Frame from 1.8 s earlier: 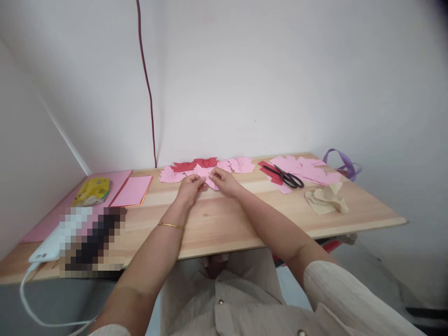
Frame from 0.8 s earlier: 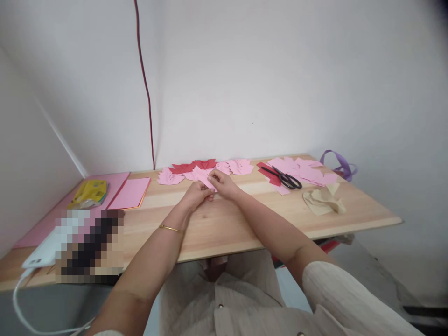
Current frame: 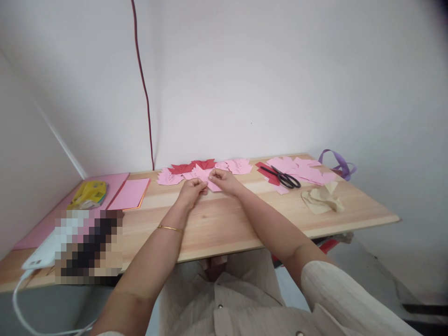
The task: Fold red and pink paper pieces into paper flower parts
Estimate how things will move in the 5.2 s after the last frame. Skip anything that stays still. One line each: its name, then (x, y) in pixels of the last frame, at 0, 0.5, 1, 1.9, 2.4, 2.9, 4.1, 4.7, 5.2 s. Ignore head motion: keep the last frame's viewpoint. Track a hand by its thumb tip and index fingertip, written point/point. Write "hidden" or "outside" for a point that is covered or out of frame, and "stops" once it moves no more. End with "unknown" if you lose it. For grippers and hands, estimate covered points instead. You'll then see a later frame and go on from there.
left hand: (209, 182)/(204, 187) (210, 185)/(207, 183) (210, 186)/(207, 183) (201, 176)/(200, 180) (205, 180)/(203, 182) stops

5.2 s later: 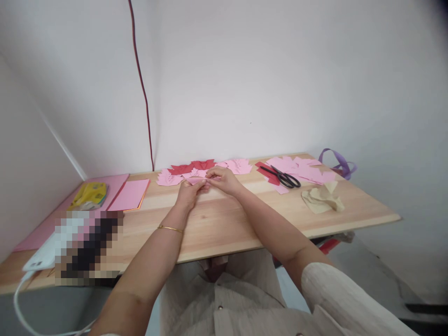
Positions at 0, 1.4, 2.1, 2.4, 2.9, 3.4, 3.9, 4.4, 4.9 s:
left hand: (207, 180)/(206, 180) (205, 180)/(201, 182) (210, 186)/(205, 189) (208, 182)/(202, 187) (198, 175)/(199, 178) (210, 183)/(204, 188) (213, 187)/(207, 190) (207, 181)/(200, 186) (208, 181)/(204, 179)

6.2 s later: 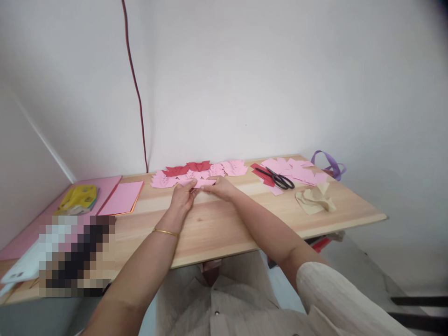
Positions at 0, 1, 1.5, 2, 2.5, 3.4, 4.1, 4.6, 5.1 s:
left hand: (197, 180)/(193, 180) (199, 179)/(196, 183) (203, 186)/(198, 189) (207, 187)/(202, 191) (197, 178)/(197, 183) (201, 183)/(195, 188) (201, 184)/(197, 180) (198, 182)/(200, 179) (200, 182)/(201, 179)
right hand: (202, 188)/(206, 189) (206, 179)/(208, 182) (206, 182)/(206, 183) (204, 181)/(205, 183) (205, 180)/(208, 182) (206, 180)/(207, 182) (205, 183)/(204, 179) (204, 181)/(203, 180) (205, 177)/(205, 177)

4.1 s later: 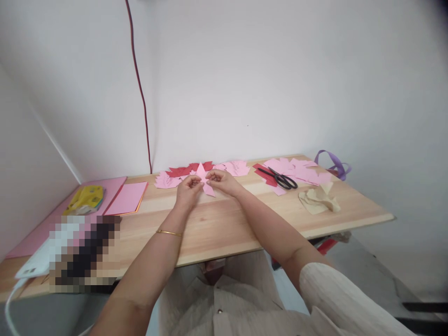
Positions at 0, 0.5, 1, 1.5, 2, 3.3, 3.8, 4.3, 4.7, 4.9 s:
left hand: (204, 184)/(199, 180) (201, 182)/(203, 179) (203, 182)/(204, 179) (209, 187)/(208, 184) (207, 185)/(206, 183) (207, 185)/(202, 184) (213, 192)/(209, 179) (211, 189)/(207, 178) (209, 184)/(205, 186) (207, 183)/(204, 187)
right hand: (207, 183)/(207, 179) (207, 181)/(206, 180) (208, 177)/(208, 177) (210, 176)/(210, 177) (209, 179)/(210, 180) (210, 182)/(214, 185) (211, 179)/(216, 182) (210, 181)/(216, 183) (209, 181)/(214, 183) (209, 181)/(212, 183)

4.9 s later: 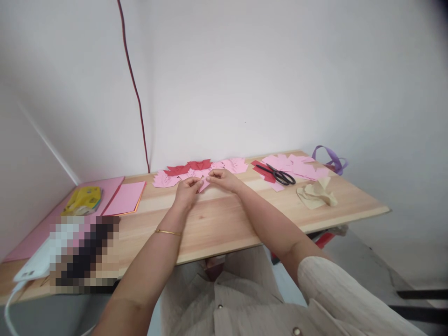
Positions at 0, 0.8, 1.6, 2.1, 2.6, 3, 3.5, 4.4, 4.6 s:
right hand: (208, 179)/(211, 181) (207, 179)/(214, 185) (206, 177)/(215, 183) (206, 182)/(211, 185) (207, 180)/(214, 184) (206, 185)/(208, 184) (209, 179)/(208, 179) (206, 177)/(202, 178) (208, 177)/(203, 176)

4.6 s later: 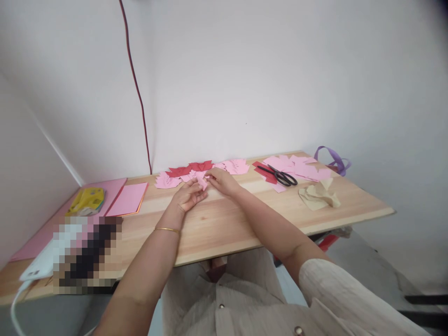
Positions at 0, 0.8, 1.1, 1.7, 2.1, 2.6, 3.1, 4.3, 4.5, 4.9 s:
right hand: (209, 178)/(204, 177) (208, 174)/(209, 181) (207, 175)/(209, 180) (207, 179)/(213, 184) (210, 182)/(214, 184) (209, 182)/(212, 186) (210, 181)/(206, 182) (209, 183)/(208, 181) (208, 187)/(207, 183) (208, 179)/(209, 179)

